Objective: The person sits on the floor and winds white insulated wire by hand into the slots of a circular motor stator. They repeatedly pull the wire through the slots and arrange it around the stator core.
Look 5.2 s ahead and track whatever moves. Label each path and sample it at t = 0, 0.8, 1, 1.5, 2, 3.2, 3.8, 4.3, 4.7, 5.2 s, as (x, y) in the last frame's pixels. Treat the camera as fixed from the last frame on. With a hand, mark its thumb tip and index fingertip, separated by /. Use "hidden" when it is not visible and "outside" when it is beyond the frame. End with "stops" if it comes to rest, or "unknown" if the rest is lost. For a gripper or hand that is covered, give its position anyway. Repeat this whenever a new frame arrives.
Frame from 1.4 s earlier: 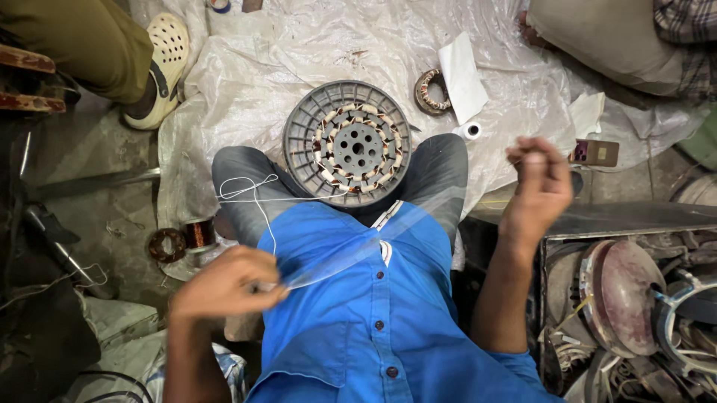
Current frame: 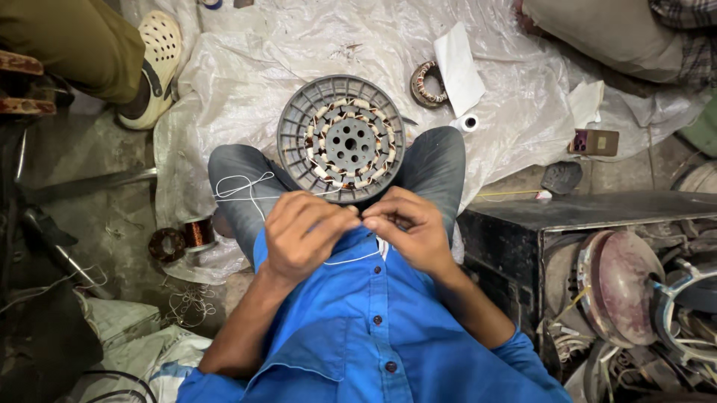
white insulated wire: (342, 262) (345, 248) (342, 249) (346, 245) (344, 246) (353, 232) (374, 187) (345, 194) (373, 187) (372, 183)
left hand: (356, 222)/(350, 209) (340, 210)/(329, 199) (335, 201)/(323, 189) (345, 210)/(341, 201) (325, 197)/(331, 184) (369, 278)/(375, 272) (328, 214)/(348, 215) (344, 223)/(358, 223) (336, 218)/(349, 216) (334, 218)/(345, 215)
right hand: (371, 223)/(370, 215) (392, 190)/(397, 185) (385, 172)/(390, 171) (374, 167)/(380, 166) (355, 162)/(360, 159) (373, 265)/(366, 223) (587, 148)/(581, 149) (371, 217)/(368, 204) (612, 132)/(611, 124) (540, 179)/(514, 169)

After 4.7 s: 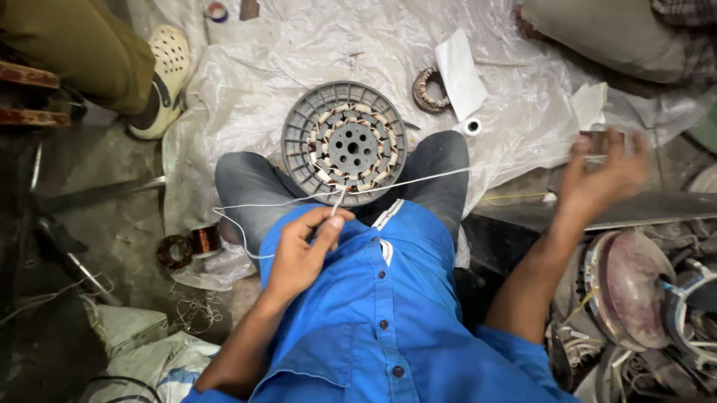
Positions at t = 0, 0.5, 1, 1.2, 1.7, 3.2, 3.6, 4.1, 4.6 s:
white insulated wire: (375, 189) (374, 185) (366, 199) (382, 185) (364, 200) (368, 170) (367, 160) (358, 156) (366, 152)
left hand: (339, 220)/(352, 218) (337, 219)/(348, 217) (349, 221)/(359, 219) (341, 218)/(352, 216) (348, 226)/(358, 222) (342, 194)/(344, 181) (342, 193)/(343, 183) (345, 194)/(343, 182) (344, 195)/(349, 182)
right hand: (614, 131)/(613, 123) (542, 179)/(516, 169) (399, 225)/(393, 211) (565, 147)/(544, 159) (401, 222)/(397, 212) (357, 214)/(359, 207) (364, 196)/(366, 191) (353, 171)/(356, 166) (364, 171)/(373, 159)

